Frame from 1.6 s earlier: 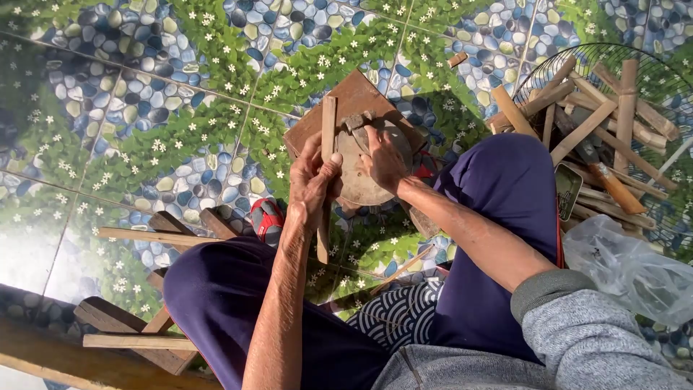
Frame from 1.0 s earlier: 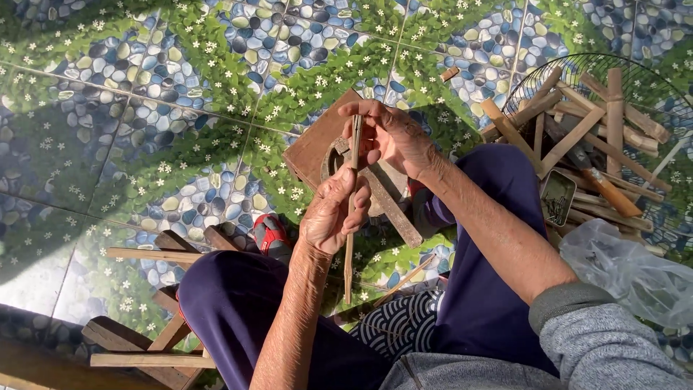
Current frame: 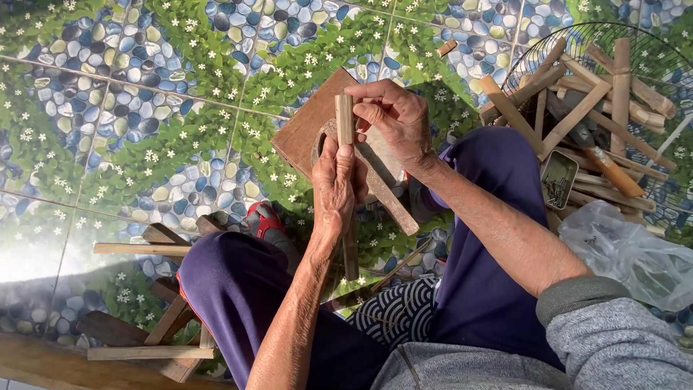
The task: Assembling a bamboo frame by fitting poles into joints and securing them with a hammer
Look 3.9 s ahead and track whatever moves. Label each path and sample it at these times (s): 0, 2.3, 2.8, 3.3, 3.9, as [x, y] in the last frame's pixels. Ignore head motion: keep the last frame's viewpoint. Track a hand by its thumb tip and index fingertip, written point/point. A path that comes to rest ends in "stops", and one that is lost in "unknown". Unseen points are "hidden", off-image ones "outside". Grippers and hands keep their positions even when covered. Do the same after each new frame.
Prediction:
straight bamboo slat: [348, 179] [331, 161] [333, 160] [331, 166] [336, 170]
left hand: [346, 146]/[364, 139] [322, 128]/[341, 105] [324, 127]/[346, 106] [326, 133]/[342, 113] [364, 147]/[348, 154]

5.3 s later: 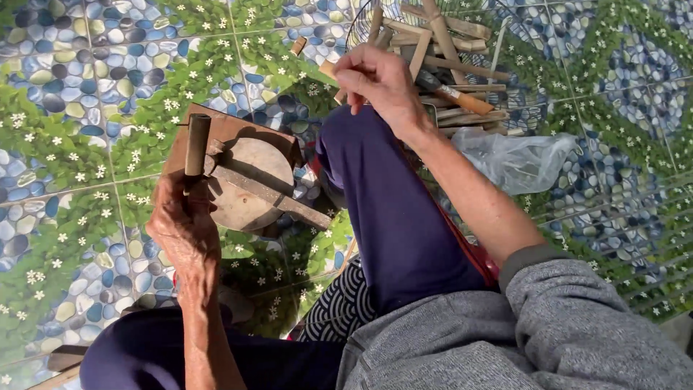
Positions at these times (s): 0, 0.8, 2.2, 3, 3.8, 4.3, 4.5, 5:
straight bamboo slat: [193, 184] [199, 190] [119, 214] [151, 213] [153, 204] [153, 206] [150, 206] [133, 211]
L-shaped bamboo frame piece: [409, 76] [399, 110] [271, 120] [233, 161] [218, 156] [223, 161] [216, 168] [237, 152]
left hand: [190, 182]/[199, 185] [203, 180]/[205, 178] [126, 193]/[116, 182] [164, 186]/[153, 196] [160, 190]/[157, 196] [166, 191]/[156, 199] [162, 189]/[151, 197] [131, 193]/[126, 181]
right hand: [339, 76]/[336, 75] [415, 75]/[412, 70] [255, 69]/[253, 59] [222, 130]/[236, 97] [221, 162]/[207, 129] [218, 180]/[207, 167] [197, 194]/[210, 195] [225, 154]/[219, 136]

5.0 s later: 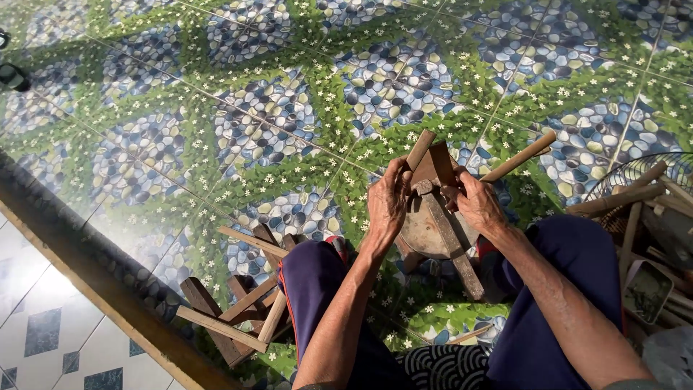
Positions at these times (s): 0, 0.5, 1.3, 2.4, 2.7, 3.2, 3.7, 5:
straight bamboo slat: [398, 182] [390, 176] [388, 180] [390, 179] [393, 187] [392, 186] [388, 181] [382, 180]
L-shaped bamboo frame piece: [460, 193] [480, 194] [480, 203] [478, 200] [482, 201] [493, 198] [484, 200] [478, 205]
left hand: [410, 172]/[410, 164] [404, 166]/[408, 155] [404, 163]/[405, 161] [400, 156]/[409, 157] [405, 159]/[415, 157] [408, 166]/[414, 159] [401, 162]/[408, 161] [411, 160]/[413, 162]

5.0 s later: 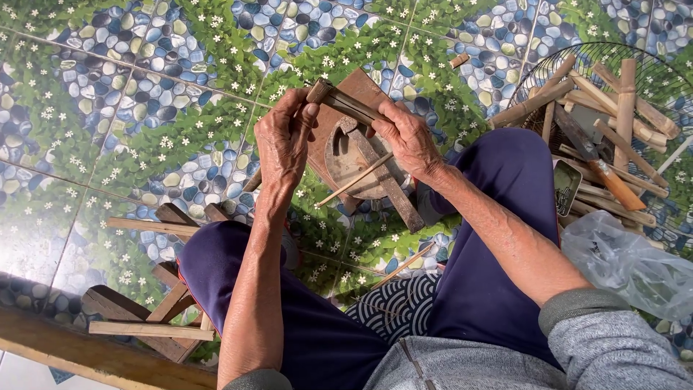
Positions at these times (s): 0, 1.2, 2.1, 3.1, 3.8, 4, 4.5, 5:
straight bamboo slat: [285, 133] [279, 139] [279, 141] [264, 136] [275, 131] [277, 131] [277, 142] [284, 137]
L-shaped bamboo frame piece: [403, 139] [401, 153] [402, 154] [418, 145] [427, 117] [429, 116] [430, 121] [427, 123]
left hand: [314, 101]/[318, 103] [307, 103]/[313, 109] [312, 107]/[310, 93] [299, 98]/[300, 88] [309, 104]/[314, 81] [313, 94]/[302, 116] [315, 105]/[310, 90] [308, 101]/[306, 91]
right hand: [376, 122]/[379, 111] [369, 126]/[371, 138] [370, 126]/[374, 143] [403, 96]/[386, 91] [401, 104]/[398, 75] [398, 101]/[395, 75] [385, 112]/[385, 87] [378, 116]/[375, 94]

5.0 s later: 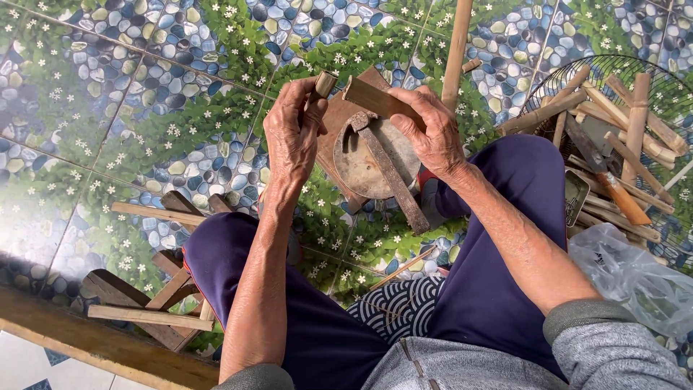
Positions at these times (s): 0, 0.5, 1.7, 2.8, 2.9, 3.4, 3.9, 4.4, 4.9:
straight bamboo slat: [299, 130] [281, 83] [304, 108] [315, 143] [315, 149] [310, 163] [310, 160] [300, 155] [304, 155]
left hand: [325, 96]/[324, 85] [279, 84]/[277, 70] [306, 92]/[311, 84] [313, 92]/[327, 79] [313, 92]/[328, 80] [321, 97]/[332, 91] [341, 107]/[332, 110] [312, 101]/[311, 108] [313, 104]/[314, 109]
right hand: [393, 115]/[391, 93] [393, 113]/[391, 90] [380, 126]/[375, 104] [385, 119]/[384, 98] [384, 119]/[384, 98] [384, 119]/[385, 95] [373, 130]/[373, 105] [443, 77]/[442, 67] [444, 74]/[426, 85]

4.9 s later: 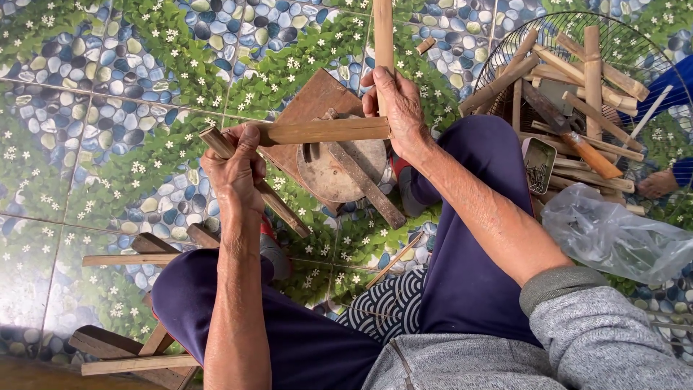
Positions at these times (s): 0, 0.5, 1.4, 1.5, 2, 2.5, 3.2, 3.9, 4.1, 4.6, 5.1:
straight bamboo slat: [256, 181] [267, 184] [308, 161] [310, 157] [311, 155] [275, 151] [250, 157] [235, 127] [234, 122] [249, 99] [251, 64]
L-shaped bamboo frame piece: [384, 127] [384, 124] [365, 147] [364, 149] [367, 149] [398, 115] [409, 102] [401, 110] [401, 111] [398, 113] [393, 115]
left hand: [253, 128]/[256, 132] [259, 129]/[261, 133] [327, 148]/[318, 147] [328, 149]/[322, 145] [334, 152]/[315, 148] [281, 127]/[289, 122] [253, 127]/[265, 124] [240, 125]/[248, 120] [230, 126]/[232, 115] [233, 129]/[227, 110] [237, 132]/[234, 106]
right hand: [379, 73]/[365, 86] [379, 68]/[367, 82] [324, 126]/[322, 118] [321, 128]/[323, 119] [321, 126]/[322, 122] [376, 69]/[374, 65] [387, 51]/[386, 52] [378, 63]/[374, 68] [379, 63]/[374, 69] [378, 65]/[374, 65] [372, 69]/[369, 73]

